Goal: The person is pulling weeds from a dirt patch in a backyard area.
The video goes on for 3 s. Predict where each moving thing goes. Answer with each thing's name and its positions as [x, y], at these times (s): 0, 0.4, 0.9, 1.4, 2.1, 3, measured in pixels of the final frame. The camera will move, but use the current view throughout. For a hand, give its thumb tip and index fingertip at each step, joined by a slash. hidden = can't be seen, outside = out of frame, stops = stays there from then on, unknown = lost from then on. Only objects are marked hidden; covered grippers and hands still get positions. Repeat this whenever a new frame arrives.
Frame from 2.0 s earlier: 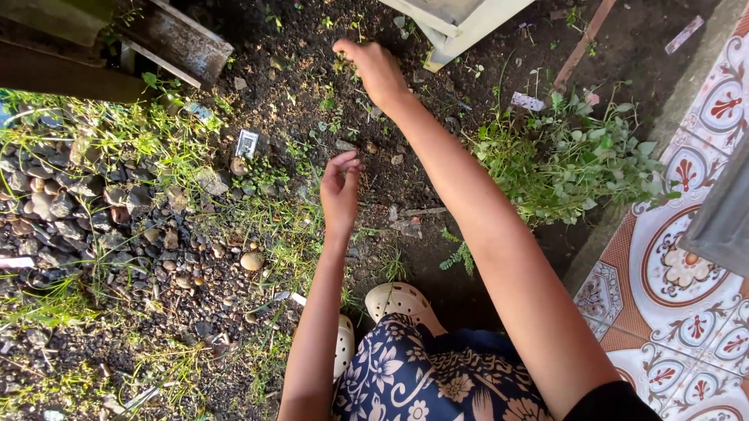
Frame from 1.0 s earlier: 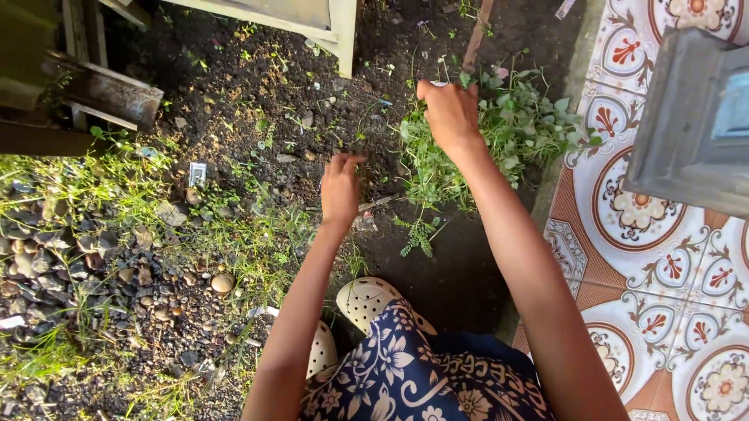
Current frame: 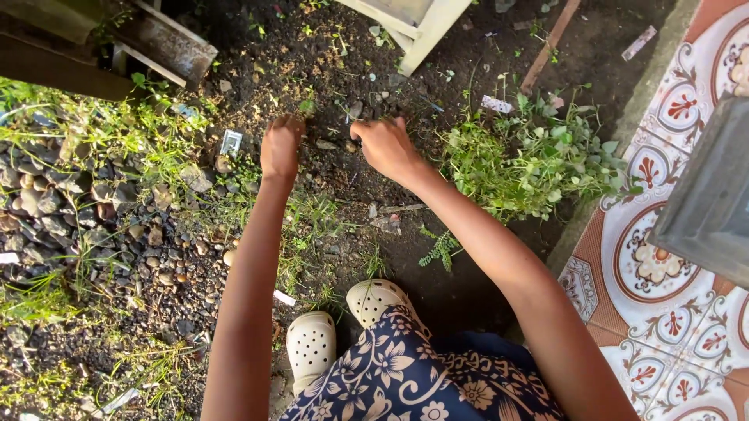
left hand: [290, 133]/[300, 128] [254, 151]/[254, 145] [288, 163]/[265, 128] [256, 155]/[263, 138] [269, 200]/[261, 192] [373, 169]/[369, 162]
right hand: [370, 139]/[356, 137] [328, 120]/[305, 108] [325, 117]/[301, 114] [308, 138]/[298, 139] [272, 160]/[262, 161] [399, 126]/[407, 115]

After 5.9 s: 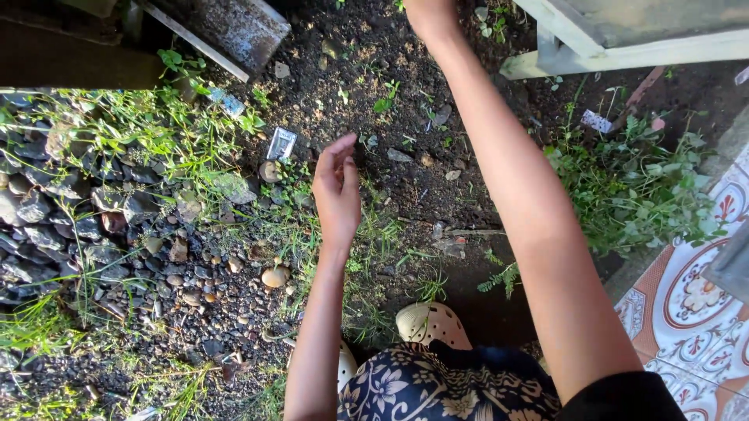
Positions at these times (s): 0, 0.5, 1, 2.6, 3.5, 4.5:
left hand: [349, 158]/[352, 137] [370, 161]/[376, 137] [371, 164]/[377, 142] [387, 169]/[396, 144] [622, 248]/[631, 244] [476, 53]/[459, 26]

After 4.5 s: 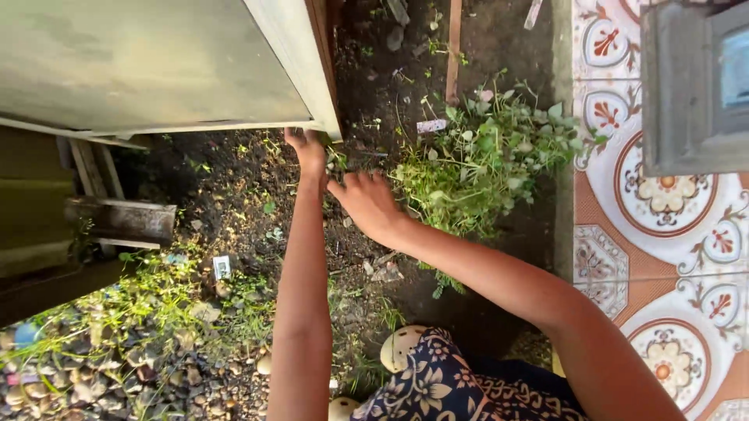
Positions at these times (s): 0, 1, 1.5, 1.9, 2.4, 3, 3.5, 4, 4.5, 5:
handful of thin green weeds: hidden hidden hidden hidden [200, 239] [200, 239] [203, 232] [232, 203] [243, 170] [240, 174]
left hand: [306, 128]/[290, 120] [408, 193]/[414, 187] [354, 216]/[348, 192] [283, 284]/[262, 270] [264, 318]/[269, 300] [184, 322]/[170, 315] [181, 327]/[170, 317] [178, 297]/[151, 288] [182, 213]/[125, 209] [162, 210]/[140, 204]
right hand: [355, 193]/[337, 181] [409, 133]/[398, 111] [371, 181]/[363, 169] [259, 266]/[244, 264] [206, 277]/[181, 255] [154, 301]/[128, 283] [178, 252]/[165, 246] [204, 232]/[192, 231] [196, 190]/[197, 194] [201, 196]/[197, 195]

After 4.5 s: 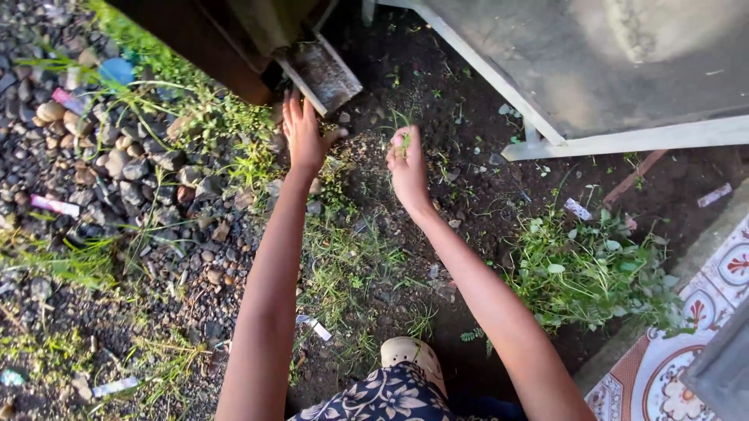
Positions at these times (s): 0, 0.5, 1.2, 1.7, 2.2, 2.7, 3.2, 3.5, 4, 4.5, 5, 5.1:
handful of thin green weeds: [404, 138] [393, 137] [393, 140] [406, 149] [421, 157] [416, 153] [413, 162] [444, 166] [641, 225] hidden hidden hidden
broad-leaved weed sprigs: hidden hidden [311, 155] [301, 146] [331, 142] [287, 137] [296, 114] [296, 143] [511, 224] hidden hidden hidden
small spiky grass tuft: [420, 320] [420, 320] [420, 320] [420, 320] [420, 320] [420, 320] [420, 320] [420, 320] [420, 320] [420, 320] [440, 329] [456, 327]
blue and white wrapper: [303, 130] [303, 130] [303, 130] [303, 130] [303, 130] [303, 130] [303, 130] [318, 133] [339, 141] stops
left hand: [343, 132]/[310, 88] [324, 112]/[317, 93] [314, 163]/[303, 163] [308, 161]/[311, 134] [331, 141]/[343, 139] [290, 140]/[293, 138] [295, 115]/[297, 109] [305, 135]/[308, 137] [511, 217]/[518, 218] [521, 255]/[521, 246] [423, 275]/[428, 265] [428, 285]/[433, 275]
right hand: [396, 137]/[391, 139] [386, 140]/[383, 136] [389, 139]/[385, 139] [402, 149]/[398, 155] [418, 154]/[416, 159] [413, 152]/[410, 157] [412, 159]/[409, 164] [447, 166]/[444, 172] [688, 247]/[671, 246] [612, 284]/[654, 268] [427, 319]/[451, 309] [433, 327]/[459, 321]

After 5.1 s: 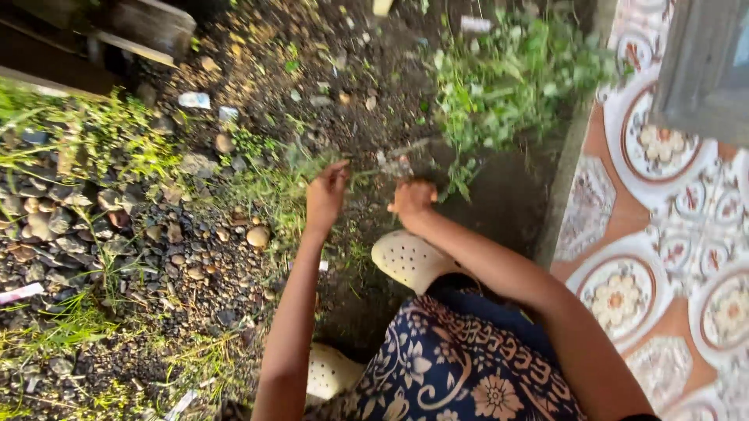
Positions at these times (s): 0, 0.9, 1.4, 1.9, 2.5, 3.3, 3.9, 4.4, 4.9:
small spiky grass tuft: [407, 194] [454, 148] hidden hidden hidden hidden hidden hidden hidden
clump of long grass: hidden [309, 166] [309, 166] [309, 166] [303, 166] [306, 163] [373, 140] [452, 86] hidden
left hand: [342, 174]/[344, 162] [384, 185]/[397, 162] [363, 169]/[361, 142] [270, 184]/[279, 166] [290, 182]/[276, 155] [291, 190]/[289, 183] [315, 167]/[299, 140] [406, 152]/[402, 116] [302, 195]/[288, 158]
right hand: [387, 207]/[408, 187] [456, 146]/[460, 162] [418, 86]/[429, 53] [312, 171]/[300, 152] [307, 168]/[315, 172] [313, 170]/[318, 178] [376, 137]/[381, 145] [460, 61]/[484, 53] [315, 128]/[313, 123]

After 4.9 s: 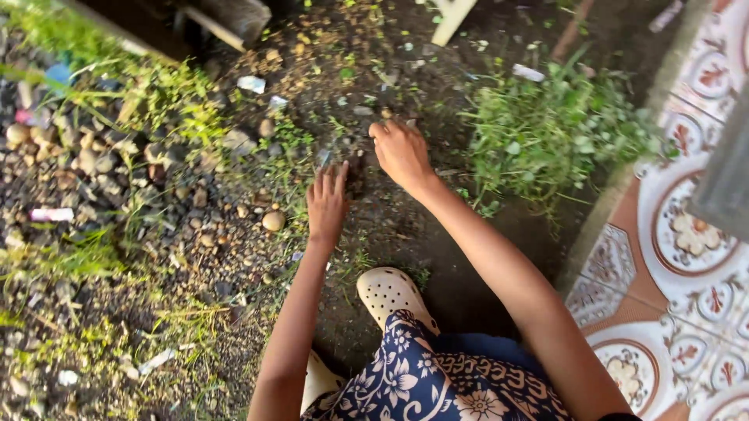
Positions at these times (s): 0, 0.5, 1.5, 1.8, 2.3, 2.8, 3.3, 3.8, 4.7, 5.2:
bunch of wiry grass: [293, 175] [293, 175] [293, 175] [284, 163] [276, 162] [286, 161] [283, 160] [273, 169] [471, 120] hidden
left hand: [346, 197]/[345, 160] [309, 189]/[308, 186] [277, 174]/[282, 143] [272, 168]/[278, 155] [274, 164]/[269, 156] [282, 163]/[272, 150] [271, 165]/[275, 148] [266, 172]/[269, 167] [476, 173]/[461, 130] [292, 147]/[290, 120]
right hand: [379, 139]/[378, 134] [332, 184]/[314, 166] [329, 163]/[331, 170] [334, 145]/[321, 143] [331, 150]/[321, 149] [332, 155]/[315, 150] [329, 154]/[320, 152] [336, 150]/[326, 148] [484, 131]/[488, 91] [367, 158]/[353, 133]

